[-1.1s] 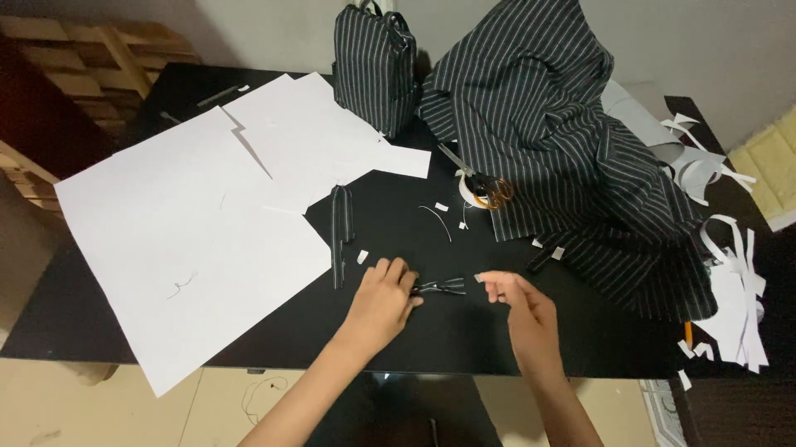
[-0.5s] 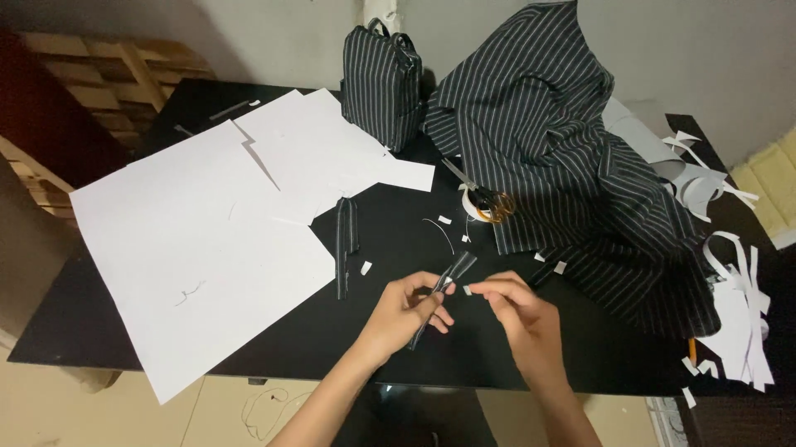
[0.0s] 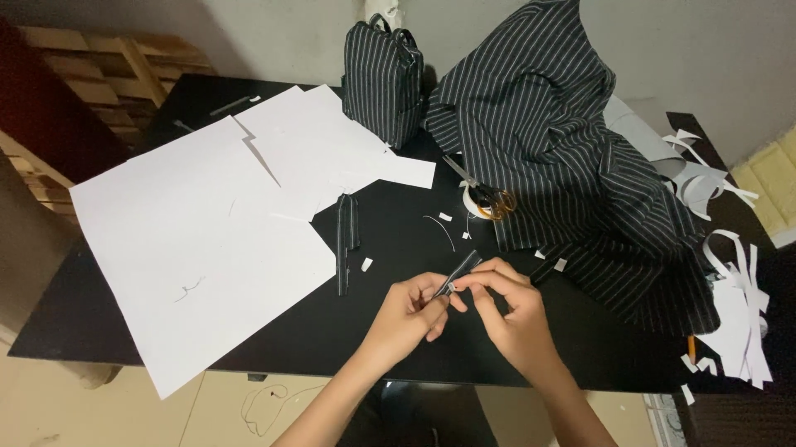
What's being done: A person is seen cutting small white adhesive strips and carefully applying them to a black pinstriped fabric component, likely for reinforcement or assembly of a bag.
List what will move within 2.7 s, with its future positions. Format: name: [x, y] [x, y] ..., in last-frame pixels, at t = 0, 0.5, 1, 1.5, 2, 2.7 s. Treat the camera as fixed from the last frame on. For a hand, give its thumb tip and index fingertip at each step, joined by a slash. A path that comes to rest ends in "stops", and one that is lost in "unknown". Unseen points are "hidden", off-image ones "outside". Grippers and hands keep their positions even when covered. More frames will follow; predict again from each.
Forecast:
narrow black pinstriped fabric strip: [445, 287] [446, 284] [433, 269] [387, 251] [419, 275] [439, 280]
scissors with orange and black handles: [480, 194] [480, 194] [481, 192] [502, 192] [482, 313] [509, 268]
left hand: [446, 297]/[463, 302] [449, 282]/[461, 302] [431, 277]/[442, 280] [389, 255]/[396, 260] [426, 268]/[431, 275] [451, 260]/[458, 266]
right hand: [476, 285]/[455, 288] [483, 280]/[466, 266] [492, 210]/[494, 221] [504, 222]/[519, 217] [473, 336]/[490, 349] [503, 298]/[538, 290]

